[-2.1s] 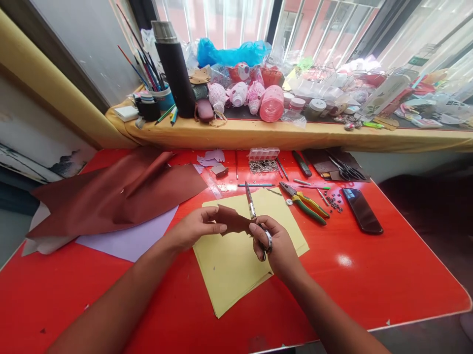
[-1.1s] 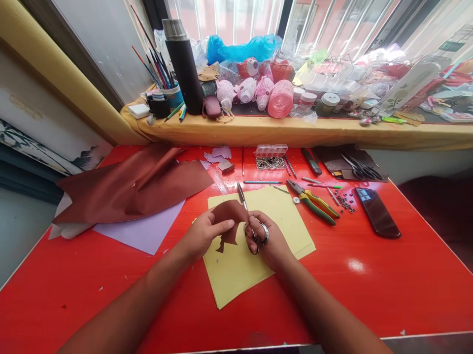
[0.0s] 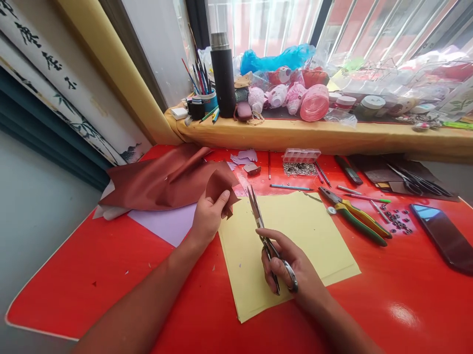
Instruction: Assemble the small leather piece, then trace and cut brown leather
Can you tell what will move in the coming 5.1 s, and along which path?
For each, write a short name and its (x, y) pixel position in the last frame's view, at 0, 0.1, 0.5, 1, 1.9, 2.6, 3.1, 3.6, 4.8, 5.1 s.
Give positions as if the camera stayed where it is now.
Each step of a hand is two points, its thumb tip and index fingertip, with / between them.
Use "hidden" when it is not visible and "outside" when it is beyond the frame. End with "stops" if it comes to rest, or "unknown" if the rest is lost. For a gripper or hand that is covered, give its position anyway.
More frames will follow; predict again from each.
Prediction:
silver scissors: (263, 232) (258, 234) (254, 236) stops
left hand: (232, 189)/(226, 200) (232, 188)/(226, 202) (234, 186)/(226, 195) (236, 191)/(232, 206) (237, 191)/(230, 205) (233, 191)/(233, 204) (232, 192)/(231, 211) (235, 193)/(234, 207) (237, 193)/(233, 211) (236, 193)/(233, 214)
right hand: (269, 255)/(255, 232) (264, 261)/(251, 237) (259, 269)/(246, 241) (256, 269)/(245, 242) (253, 269)/(248, 234) (261, 267)/(253, 226) (261, 269)/(251, 228) (260, 268)/(251, 227) (259, 264)/(252, 227) (258, 264)/(252, 227)

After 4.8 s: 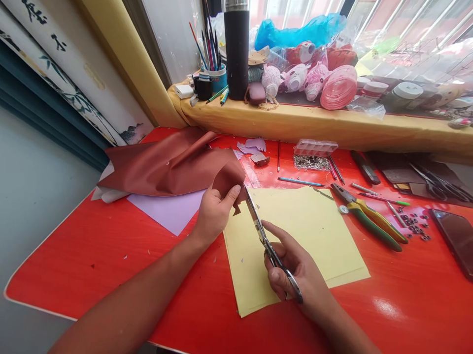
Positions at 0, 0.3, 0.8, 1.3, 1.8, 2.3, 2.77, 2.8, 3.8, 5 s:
left hand: (246, 184)/(239, 204) (244, 184)/(239, 207) (242, 184)/(239, 207) (241, 184)/(237, 200) (241, 185)/(236, 202) (240, 185)/(233, 200) (241, 187)/(235, 202) (241, 187)/(235, 202) (242, 188)/(230, 195) (240, 186)/(222, 194)

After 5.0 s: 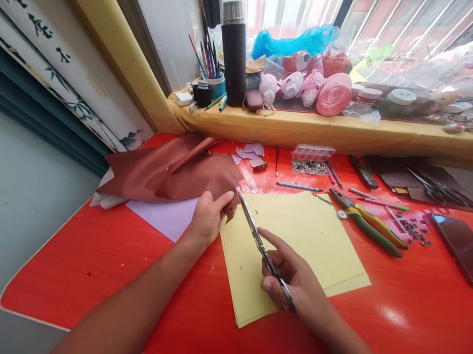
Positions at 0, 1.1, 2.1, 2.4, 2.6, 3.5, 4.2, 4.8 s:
left hand: (237, 192)/(220, 200) (241, 195)/(235, 209) stops

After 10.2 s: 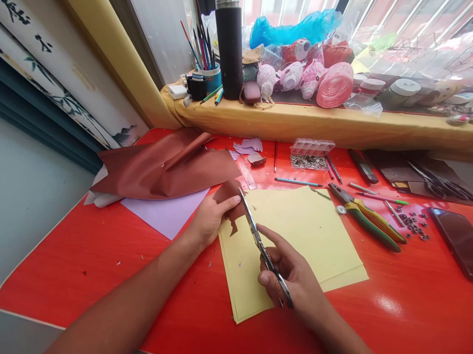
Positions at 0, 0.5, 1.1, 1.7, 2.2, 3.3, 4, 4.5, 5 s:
small brown leather piece: (231, 198) (230, 198) (231, 198) (232, 199) (232, 201) (233, 203) (236, 205) stops

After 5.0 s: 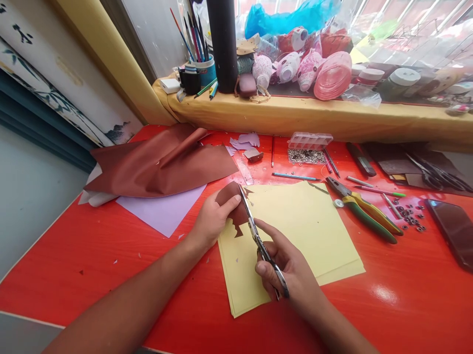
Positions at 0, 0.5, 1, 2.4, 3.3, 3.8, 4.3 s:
small brown leather piece: (234, 203) (235, 203) (235, 203) (235, 204) (229, 187) (216, 180) (250, 211)
silver scissors: (256, 233) (256, 233) (256, 234) (257, 235) (257, 232) (263, 230) (290, 218)
left hand: (244, 195)/(246, 194) (246, 195)/(245, 203) (245, 196)/(243, 201) (245, 197)/(244, 202) (234, 186)/(233, 191) (219, 175)/(218, 176) (252, 206)/(247, 214)
right hand: (254, 257)/(251, 222) (253, 255)/(252, 221) (254, 256)/(252, 221) (253, 256)/(252, 222) (258, 259)/(253, 220) (262, 254)/(258, 217) (283, 230)/(287, 201)

